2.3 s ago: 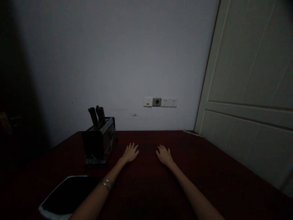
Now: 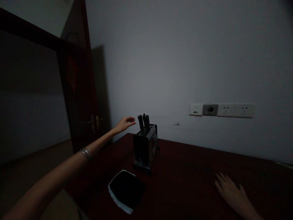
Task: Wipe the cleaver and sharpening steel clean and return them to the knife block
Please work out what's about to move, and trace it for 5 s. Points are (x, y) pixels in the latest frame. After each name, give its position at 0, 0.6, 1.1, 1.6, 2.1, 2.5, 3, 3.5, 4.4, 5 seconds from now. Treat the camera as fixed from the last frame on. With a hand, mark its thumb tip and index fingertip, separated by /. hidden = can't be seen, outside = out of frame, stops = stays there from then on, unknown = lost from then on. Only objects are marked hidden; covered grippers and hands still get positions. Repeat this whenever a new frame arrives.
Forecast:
cleaver with black handle: (141, 125) (142, 127) (141, 127) (141, 127) (142, 126) (142, 126) (141, 126) (141, 124) (138, 116) (134, 109)
left hand: (136, 123)/(136, 120) (142, 124)/(143, 120) (142, 124)/(143, 122) (142, 124)/(143, 122) (143, 124)/(144, 122) (143, 124)/(144, 122) (143, 121)/(144, 119) (142, 115)/(142, 114) (138, 102)/(140, 101) (134, 92)/(135, 92)

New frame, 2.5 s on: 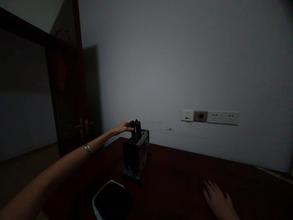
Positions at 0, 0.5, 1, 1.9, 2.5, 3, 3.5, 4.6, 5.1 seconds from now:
cleaver with black handle: (133, 133) (133, 133) (132, 130) (129, 122) (126, 114) (118, 106) (139, 119) (195, 158) (201, 167)
left hand: (134, 130)/(136, 128) (134, 127)/(136, 125) (133, 121)/(134, 120) (130, 107)/(132, 106) (126, 97)/(127, 97) (119, 86)/(120, 86) (139, 93)/(143, 92) (202, 163)/(199, 156) (204, 173)/(206, 168)
right hand: (206, 192)/(204, 185) (206, 193)/(203, 186) (207, 194)/(205, 185) (207, 194)/(203, 187) (210, 198)/(203, 188) (207, 192)/(204, 185) (204, 146)/(198, 152) (207, 161)/(192, 176) (211, 168)/(197, 173)

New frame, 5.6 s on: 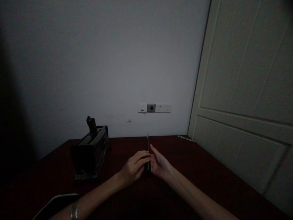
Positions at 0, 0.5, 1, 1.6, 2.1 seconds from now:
cleaver with black handle: (148, 153) (147, 150) (146, 149) (150, 155) (147, 160)
dark cloth with pale edging: (56, 206) (56, 206) (56, 206) (56, 206) (101, 182)
left hand: (144, 166)/(152, 160) (146, 174)/(152, 172) (143, 219)/(153, 214) (71, 218)/(80, 203) (105, 173)/(108, 170)
right hand: (149, 145)/(147, 153) (148, 150)/(145, 159) (149, 147)/(147, 157) (156, 154)/(154, 162) (153, 157)/(151, 168)

